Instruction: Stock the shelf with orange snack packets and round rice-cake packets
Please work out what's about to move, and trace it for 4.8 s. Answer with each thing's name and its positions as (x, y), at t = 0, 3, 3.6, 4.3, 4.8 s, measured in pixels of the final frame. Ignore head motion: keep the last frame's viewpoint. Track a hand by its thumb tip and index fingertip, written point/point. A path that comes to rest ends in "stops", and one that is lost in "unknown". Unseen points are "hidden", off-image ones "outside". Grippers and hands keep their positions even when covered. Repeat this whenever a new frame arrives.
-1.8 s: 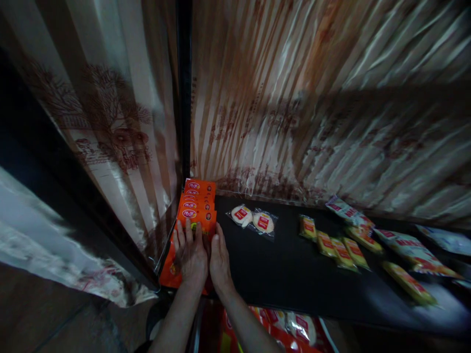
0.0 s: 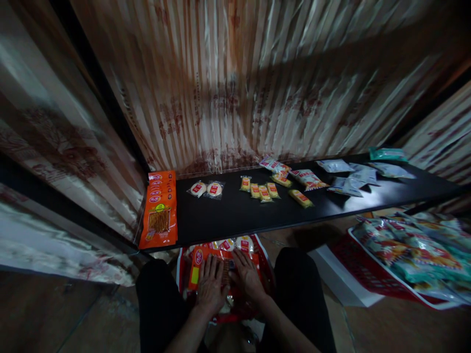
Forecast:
orange snack packet: (217, 265) (231, 285) (230, 289) (229, 301) (217, 293)
left hand: (226, 287)/(224, 262) (214, 293)/(219, 280) (212, 295)/(214, 278) (221, 300)/(214, 278) (209, 293)/(216, 282)
right hand: (235, 273)/(231, 254) (245, 292)/(244, 289) (244, 297)/(242, 292) (239, 311)/(231, 304) unknown

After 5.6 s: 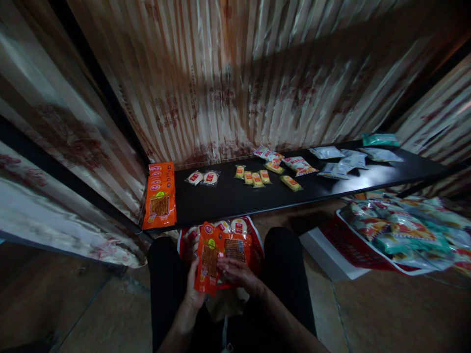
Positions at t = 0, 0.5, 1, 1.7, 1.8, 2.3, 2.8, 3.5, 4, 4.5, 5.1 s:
orange snack packet: (210, 260) (211, 261) (216, 264) (219, 269) (220, 268) (216, 257) (208, 249) (179, 223) (169, 212) (163, 205) (161, 205)
left hand: (196, 258)/(209, 255) (199, 257)/(208, 255) (204, 260)/(211, 259) (207, 264)/(215, 260) (207, 264)/(215, 260) (203, 258)/(204, 255) (195, 258)/(196, 247) (167, 235)/(167, 230) (160, 227)/(156, 225) (156, 226)/(157, 220) (157, 225)/(157, 217)
right hand: (226, 268)/(220, 262) (228, 262)/(226, 262) (225, 263)/(226, 263) (230, 262)/(222, 262) (231, 261)/(222, 261) (228, 266)/(222, 265) (220, 256)/(216, 257) (187, 232)/(191, 237) (173, 219)/(174, 220) (168, 211)/(169, 212) (169, 211)/(167, 212)

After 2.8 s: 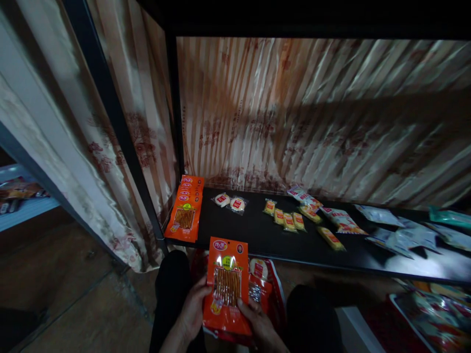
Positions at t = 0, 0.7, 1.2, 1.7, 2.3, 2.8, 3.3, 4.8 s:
orange snack packet: (227, 284) (203, 244) (194, 228) (189, 219) (186, 217) stops
orange snack packet: (255, 293) (255, 293) (255, 293) (255, 293) (255, 293) (255, 293) (255, 293) (246, 297)
left hand: (215, 291)/(217, 278) (192, 253)/(190, 247) (183, 241)/(179, 237) (178, 238)/(181, 232) (178, 237)/(180, 229) (186, 233)/(186, 225) (188, 221)/(187, 211) (227, 320)/(232, 296)
right hand: (239, 299)/(233, 298) (211, 257)/(211, 263) (199, 238)/(198, 238) (194, 227)/(193, 228) (193, 227)/(190, 227) (194, 228)/(192, 226) (198, 227)/(198, 219) (249, 303)/(248, 286)

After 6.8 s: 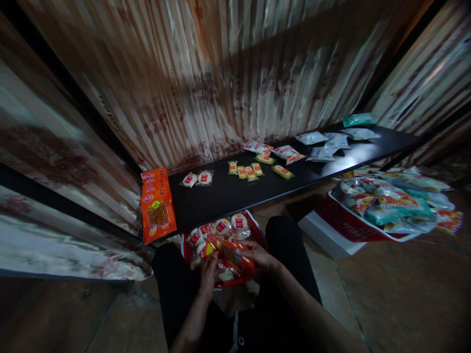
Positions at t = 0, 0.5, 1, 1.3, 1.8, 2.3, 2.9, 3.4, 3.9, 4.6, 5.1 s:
orange snack packet: (230, 256) (223, 271) (222, 269) (222, 266) (223, 264) (226, 267) (230, 267) (231, 264) (225, 235) (218, 210) (213, 197)
left hand: (216, 255)/(218, 253) (219, 260)/(219, 255) (215, 257)/(215, 253) (212, 254)/(215, 249) (213, 256)/(214, 251) (218, 265)/(217, 258) (220, 263)/(221, 259) (219, 256)/(220, 254) (215, 229)/(215, 227) (208, 207)/(210, 205) (205, 194)/(208, 193)
right hand: (237, 252)/(230, 247) (230, 284)/(220, 276) (233, 255)/(232, 253) (232, 259)/(227, 254) (235, 261)/(228, 260) (237, 263)/(230, 261) (243, 261)/(235, 258) (244, 259)/(236, 257) (236, 229)/(231, 229) (229, 208)/(228, 202) (221, 195)/(221, 191)

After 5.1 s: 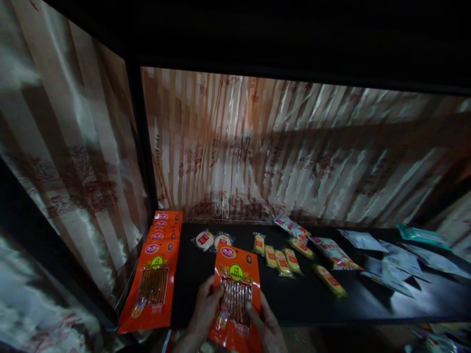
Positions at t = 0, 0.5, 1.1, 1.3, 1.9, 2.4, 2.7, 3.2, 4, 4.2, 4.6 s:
orange snack packet: (236, 297) (231, 272) (215, 246) (208, 237) (199, 232) (211, 237) (216, 236) (204, 230) (198, 227) stops
round rice-cake packet: (223, 241) hidden hidden hidden (225, 239) (238, 246) (245, 249) stops
left hand: (226, 285)/(227, 281) (222, 264)/(224, 264) (208, 251)/(206, 240) (202, 247)/(196, 236) (192, 242)/(186, 233) (203, 248)/(197, 237) (205, 252)/(206, 242) (199, 247)/(200, 241) (196, 250)/(198, 240) stops
right hand: (249, 302)/(246, 285) (238, 273)/(238, 260) (221, 245)/(220, 244) (213, 235)/(213, 236) (203, 229)/(205, 228) (216, 235)/(217, 234) (220, 234)/(221, 233) (210, 228)/(209, 229) (202, 225)/(202, 224) (201, 226)/(202, 225) (202, 228)/(203, 228)

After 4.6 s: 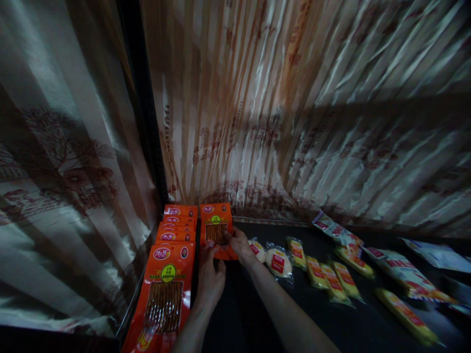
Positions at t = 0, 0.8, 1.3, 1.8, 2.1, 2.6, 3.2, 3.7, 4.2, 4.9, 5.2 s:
left hand: (219, 263)/(221, 248) (221, 265)/(223, 253) (223, 268)/(220, 253) (222, 269)/(219, 252) (223, 269)/(219, 252) (224, 271)/(220, 252) (224, 273)/(222, 254) (229, 283)/(228, 264) (235, 330)/(238, 297) outside outside
right hand: (223, 231)/(223, 230) (227, 234)/(225, 229) (229, 237)/(228, 221) (225, 241)/(224, 226) (226, 240)/(224, 226) (227, 236)/(223, 228) (236, 246)/(228, 240) (239, 271)/(227, 266) (248, 313)/(235, 294) outside outside

